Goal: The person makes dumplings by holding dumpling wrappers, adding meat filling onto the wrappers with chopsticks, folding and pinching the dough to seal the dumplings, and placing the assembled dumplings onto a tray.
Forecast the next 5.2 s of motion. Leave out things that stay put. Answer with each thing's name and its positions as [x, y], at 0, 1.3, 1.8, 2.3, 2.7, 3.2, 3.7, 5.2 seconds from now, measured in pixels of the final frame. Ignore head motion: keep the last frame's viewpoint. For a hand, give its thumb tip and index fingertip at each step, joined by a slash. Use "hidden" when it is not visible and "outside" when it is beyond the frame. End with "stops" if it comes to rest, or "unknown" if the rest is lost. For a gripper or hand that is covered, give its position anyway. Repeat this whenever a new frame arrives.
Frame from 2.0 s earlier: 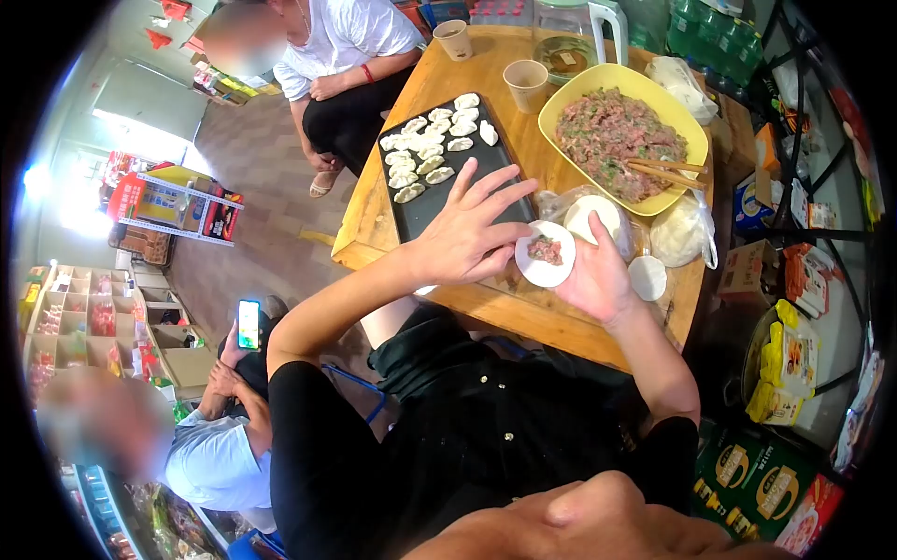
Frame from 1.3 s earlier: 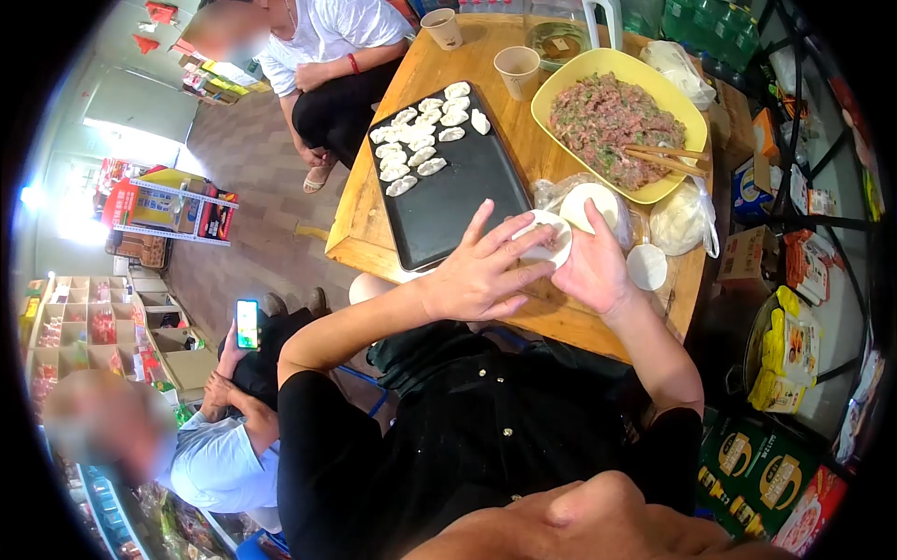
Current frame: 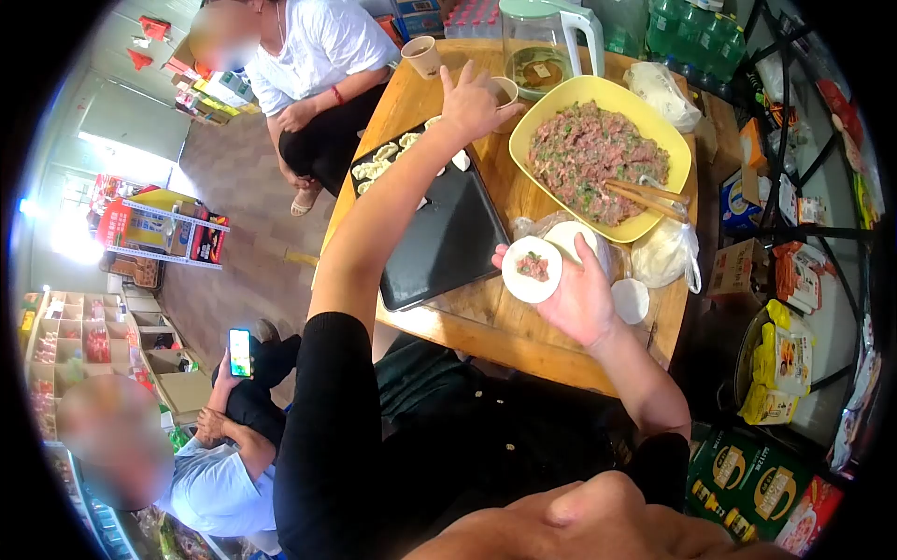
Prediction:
white dumpling wrapper with meat filling: [531, 269] [532, 279] [524, 280] [515, 292] [507, 295] [483, 310] [449, 326] [420, 331]
left hand: [520, 110]/[489, 99] [506, 311]/[517, 306] [512, 299]/[506, 287] [502, 296]/[496, 290] [495, 297]/[489, 292] [477, 326]/[454, 272] [436, 343]/[423, 304] [402, 338]/[387, 307]
right hand: [579, 228]/[514, 241] [574, 240]/[524, 244] [540, 272]/[506, 255] [511, 300]/[498, 264] [506, 303]/[490, 281] [501, 305]/[483, 298] [470, 325]/[456, 315] [426, 332]/[419, 326]

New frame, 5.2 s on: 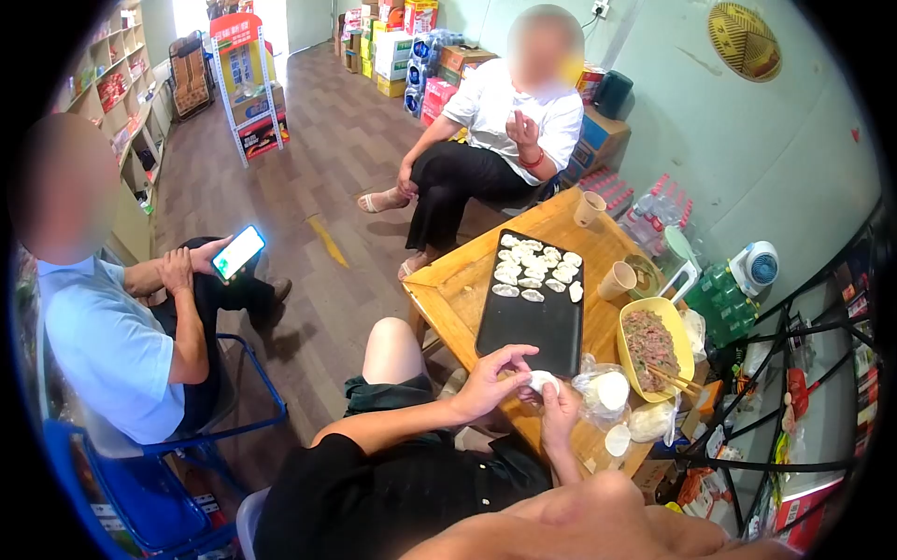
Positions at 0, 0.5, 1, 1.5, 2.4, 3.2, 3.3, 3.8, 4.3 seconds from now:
white dumpling wrapper with meat filling: [542, 381] [528, 372] [515, 362] [513, 361] [513, 374] stops
left hand: [527, 377]/[534, 351] [526, 382]/[538, 357] [509, 355]/[521, 351] [515, 363]/[519, 349] [523, 382]/[527, 355] [518, 381]/[526, 350] stops
right hand: [548, 383]/[533, 377] [536, 379]/[531, 365] [533, 384]/[545, 360] [531, 383]/[552, 358] [526, 389]/[548, 363] [520, 389]/[545, 364] [522, 388]/[547, 361] [516, 388]/[540, 364] [518, 383]/[544, 357]

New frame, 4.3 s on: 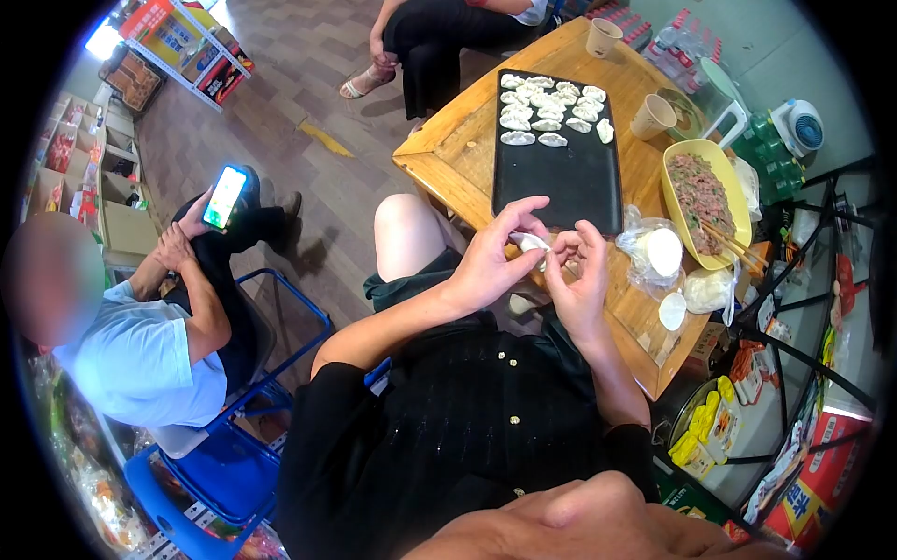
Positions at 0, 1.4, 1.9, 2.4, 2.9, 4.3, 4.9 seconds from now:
white dumpling wrapper with meat filling: [533, 246] [533, 251] [534, 252] [533, 258] [531, 230] [542, 171] [580, 140]
left hand: [542, 255]/[547, 206] [530, 244]/[532, 202] [527, 245]/[523, 201] [529, 258]/[530, 212] [520, 227]/[532, 210] [549, 169]/[552, 162] [591, 140]/[594, 135]
right hand: [547, 256]/[575, 221] [537, 255]/[560, 217] [539, 252]/[564, 215] [537, 257]/[558, 214] [546, 250]/[562, 206] [628, 243]/[640, 219] [618, 276]/[624, 259]

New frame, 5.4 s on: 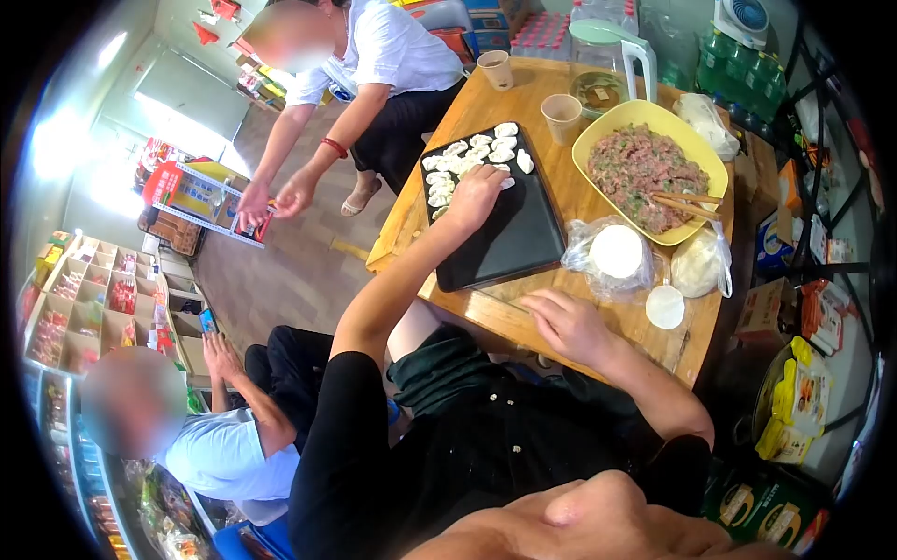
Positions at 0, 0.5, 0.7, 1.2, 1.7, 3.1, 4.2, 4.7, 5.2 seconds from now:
left hand: [502, 188]/[507, 175] [503, 182]/[509, 168] [511, 227]/[511, 222] [428, 360]/[424, 336] [432, 369]/[439, 352] [430, 257]/[433, 246] [520, 157]/[526, 153] [515, 157]/[524, 154] [508, 258]/[504, 256]
right hand: [538, 315]/[527, 301] [537, 329]/[527, 313] [534, 332]/[523, 318] [531, 328]/[519, 319] [532, 323]/[520, 317] [528, 317]/[517, 309] [536, 310]/[523, 299] [534, 309]/[521, 297] [534, 318]/[522, 308]

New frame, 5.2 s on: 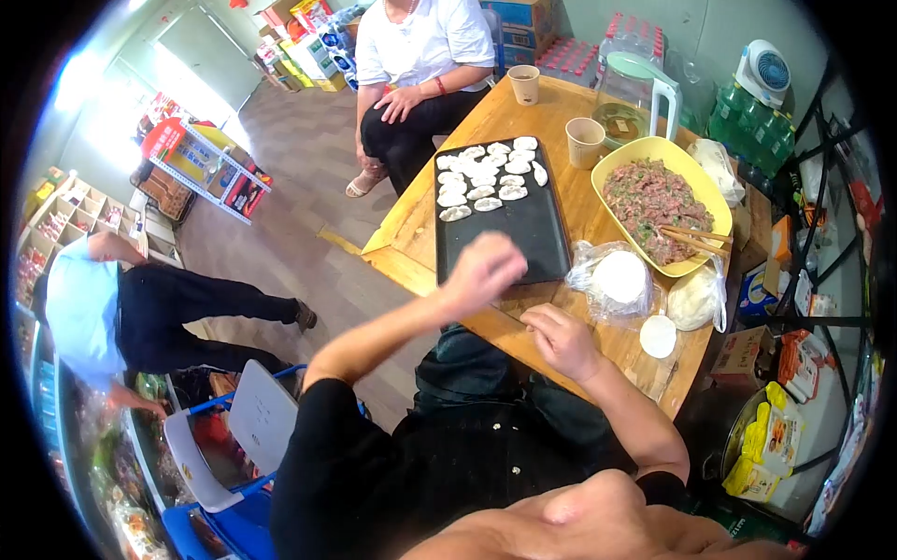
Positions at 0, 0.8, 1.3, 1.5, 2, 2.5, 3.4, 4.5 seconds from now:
left hand: [520, 266]/[516, 264] [460, 251]/[462, 242] [469, 241]/[464, 221] [469, 247]/[468, 229] [451, 210]/[450, 205] [454, 207]/[451, 203] [615, 304]/[631, 289] [612, 285]/[623, 258]
right hand: [535, 330]/[525, 318] [541, 312]/[530, 306] [537, 312]/[528, 306] [537, 312]/[527, 306] [539, 312]/[528, 308] [535, 315]/[526, 306] [530, 356]/[544, 357] [525, 351]/[531, 353]

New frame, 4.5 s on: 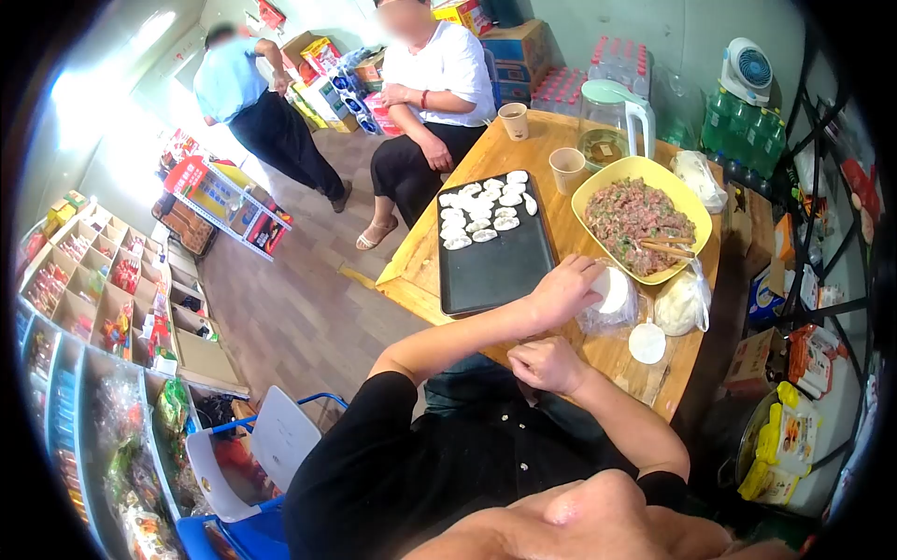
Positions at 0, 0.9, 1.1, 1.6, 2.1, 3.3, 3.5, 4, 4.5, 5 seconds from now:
left hand: [594, 297]/[603, 272] [596, 311]/[607, 288] [595, 315]/[609, 297] [598, 312]/[606, 297] [593, 317]/[599, 301] [591, 304]/[590, 285] [592, 306]/[593, 284] [593, 320]/[601, 301] [594, 298]/[605, 286] [590, 309]/[605, 298]
right hand: [515, 361]/[521, 362] [512, 364]/[519, 365] [508, 367]/[512, 367] [507, 355]/[512, 356] [510, 355]/[510, 355] [509, 352]/[507, 351] [511, 354]/[507, 351] [510, 357]/[509, 353] [511, 360]/[519, 361] [514, 359]/[521, 359]

